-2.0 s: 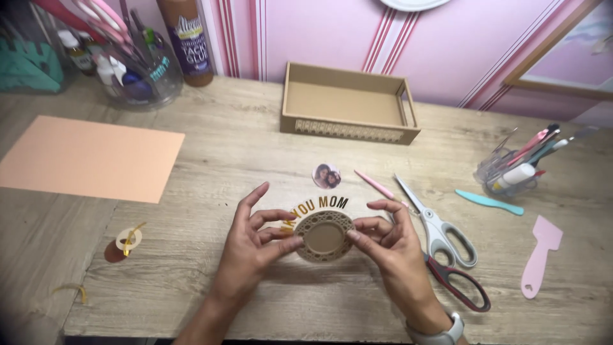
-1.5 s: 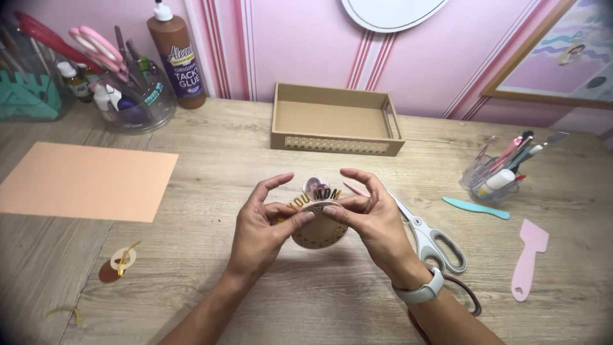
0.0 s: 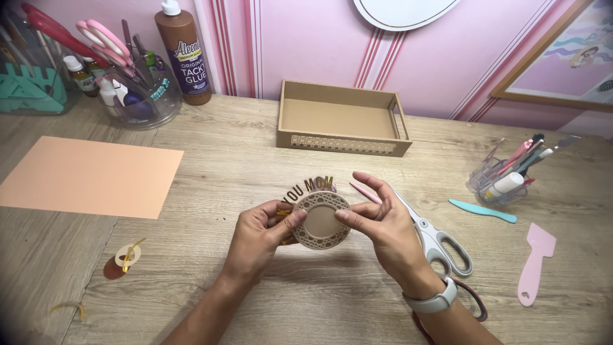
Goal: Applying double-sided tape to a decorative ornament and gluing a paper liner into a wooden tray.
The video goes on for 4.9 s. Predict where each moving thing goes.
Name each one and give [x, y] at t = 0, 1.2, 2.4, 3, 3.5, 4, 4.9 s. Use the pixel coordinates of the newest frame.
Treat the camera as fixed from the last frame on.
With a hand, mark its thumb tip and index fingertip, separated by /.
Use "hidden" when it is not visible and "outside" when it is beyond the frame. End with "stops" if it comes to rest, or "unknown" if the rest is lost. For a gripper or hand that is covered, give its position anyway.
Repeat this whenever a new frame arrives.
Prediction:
round lattice ornament with gold THANK YOU MOM lettering: [320, 218] [306, 207] [309, 213] [310, 212] [309, 215] [309, 215] [314, 215]
small round photo cutout: [323, 185] [358, 163] [344, 188] [331, 194] [320, 208] stops
left hand: [303, 214]/[306, 211] [296, 213]/[299, 181] [299, 217]/[305, 199] [300, 212]/[278, 175] [311, 216]/[284, 180] [311, 213]/[285, 179] [313, 216]/[291, 175]
right hand: [340, 217]/[354, 176] [349, 172]/[355, 161] [351, 200]/[360, 175] [348, 199]/[341, 172] [341, 206]/[335, 189] [342, 208]/[336, 183] [325, 219]/[330, 184]

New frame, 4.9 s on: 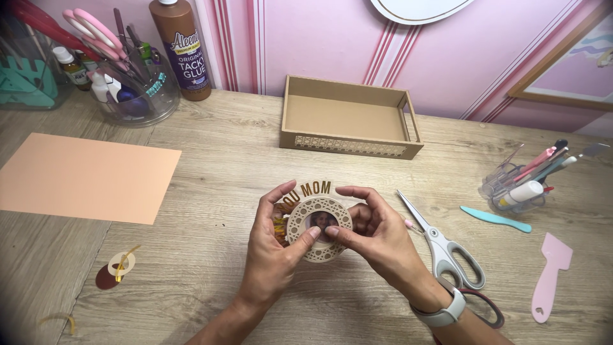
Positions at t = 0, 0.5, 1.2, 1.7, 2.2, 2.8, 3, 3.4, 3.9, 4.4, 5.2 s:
round lattice ornament with gold THANK YOU MOM lettering: [318, 227] [318, 222] [321, 226] [320, 227] [323, 220] [323, 222] [327, 219] [330, 219] [322, 225] [318, 230] [326, 225]
left hand: [318, 228]/[294, 183] [322, 226]/[287, 181] [321, 230]/[298, 186] [319, 231]/[298, 186] [321, 230]/[295, 185] [320, 231]/[295, 185] [322, 233]/[302, 190] [322, 235]/[311, 201] [323, 230]/[300, 200] [324, 230]/[299, 202] [318, 239]/[302, 195]
right hand: [330, 231]/[336, 193] [334, 226]/[338, 189] [334, 227]/[340, 189] [331, 230]/[342, 186] [333, 227]/[342, 185] [329, 232]/[343, 186] [329, 233]/[343, 184] [330, 230]/[347, 184] [336, 232]/[346, 190] stops

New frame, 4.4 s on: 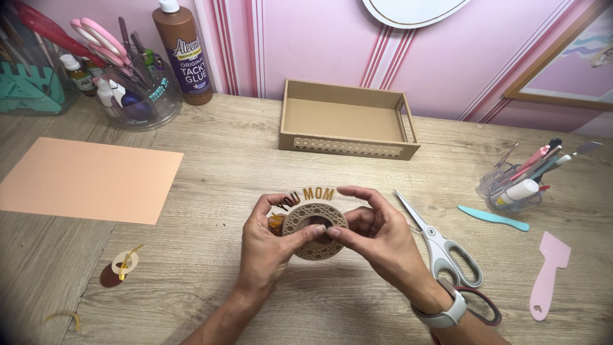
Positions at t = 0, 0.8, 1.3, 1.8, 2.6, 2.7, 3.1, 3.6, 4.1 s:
round lattice ornament with gold THANK YOU MOM lettering: [315, 229] [323, 224] [324, 226] [329, 223] [315, 229] [307, 231] [289, 218] stops
small round photo cutout: [319, 228] [332, 223] [331, 226] [335, 223] [329, 229] [331, 224] [341, 256] [334, 258] [334, 258]
left hand: [322, 229]/[297, 203] [316, 238]/[299, 196] [319, 229]/[297, 203] [317, 236]/[303, 206] [318, 241]/[297, 209] [318, 236]/[293, 211] [286, 230]/[277, 204] [275, 230]/[269, 207] [278, 230]/[273, 201]
right hand: [331, 232]/[339, 191] [326, 229]/[338, 188] [321, 235]/[335, 189] [325, 232]/[338, 191] [339, 229]/[336, 217] [341, 227]/[339, 220] [338, 249]/[342, 241] [471, 177]/[476, 172] [570, 151]/[581, 148]

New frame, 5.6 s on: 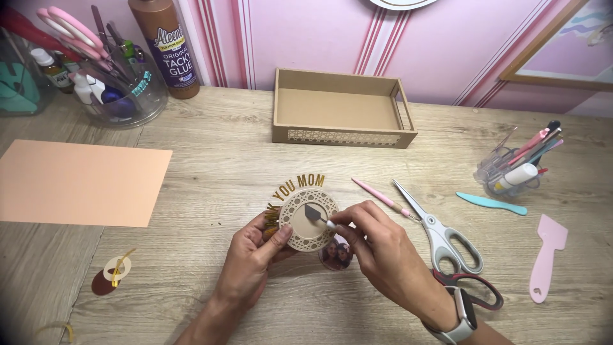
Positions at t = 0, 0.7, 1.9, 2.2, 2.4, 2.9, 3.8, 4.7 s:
round lattice ornament with gold THANK YOU MOM lettering: [307, 218] [309, 227] [314, 234] [317, 222] [316, 222] [316, 233] [318, 229] [320, 242]
small metal craft spatula with grey-white handle: [335, 227] [330, 231] [331, 237] [333, 226] [332, 227] [331, 234] [332, 233] [335, 243]
left hand: [291, 229]/[296, 210] [292, 228]/[303, 218] [299, 240]/[303, 224] [295, 233]/[298, 212] [291, 228]/[295, 218] [295, 234]/[298, 221] [299, 238]/[303, 218] [300, 245]/[302, 217]
right hand: [339, 230]/[332, 222] [328, 236]/[325, 224] [334, 235]/[325, 231] [335, 229]/[327, 216] [328, 230]/[326, 215] [336, 232]/[321, 227] [332, 236]/[322, 227] [338, 246]/[323, 244]

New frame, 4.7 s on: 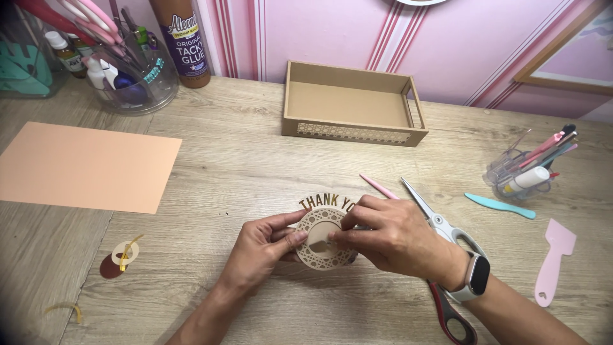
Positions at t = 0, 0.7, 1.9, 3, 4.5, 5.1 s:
round lattice ornament with gold THANK YOU MOM lettering: [326, 236] [325, 227] [322, 225] [324, 215] [315, 220] [314, 233]
small metal craft spatula with grey-white handle: [342, 237] [341, 225] [339, 228] [339, 222] [336, 222] [334, 233]
left hand: [306, 238]/[308, 210] [306, 234]/[306, 211] [303, 231]/[304, 212] [304, 228]/[299, 217] [296, 218]/[301, 211] [299, 223]/[305, 220]
right hand: [345, 239]/[330, 237] [342, 226]/[330, 218] [340, 232]/[327, 226] [336, 227]/[334, 217] [333, 222]/[332, 213] [332, 234]/[325, 228]

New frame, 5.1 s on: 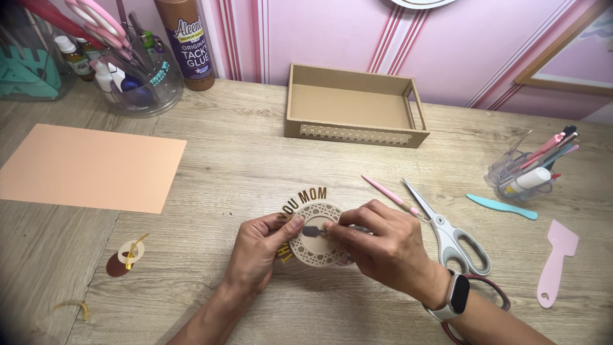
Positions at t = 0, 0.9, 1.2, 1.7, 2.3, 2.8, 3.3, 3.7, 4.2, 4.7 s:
round lattice ornament with gold THANK YOU MOM lettering: [316, 232] [317, 212] [317, 216] [325, 228] [325, 232] [307, 221] stops
small metal craft spatula with grey-white handle: [336, 231] [343, 218] [336, 218] [342, 235] [366, 233] outside [590, 152] [589, 154] [553, 154] [553, 154]
left hand: [302, 222]/[308, 219] [302, 223]/[302, 208] [301, 222]/[306, 214] [307, 228]/[314, 224] [307, 235]/[313, 223] [290, 230]/[295, 211] [295, 224]/[295, 203] stops
right hand: [334, 232]/[327, 226] [339, 216]/[338, 205] [328, 222]/[327, 209] [335, 241]/[331, 235] [370, 231]/[357, 230] outside outside outside [550, 179]/[587, 159] [417, 277]/[417, 236]

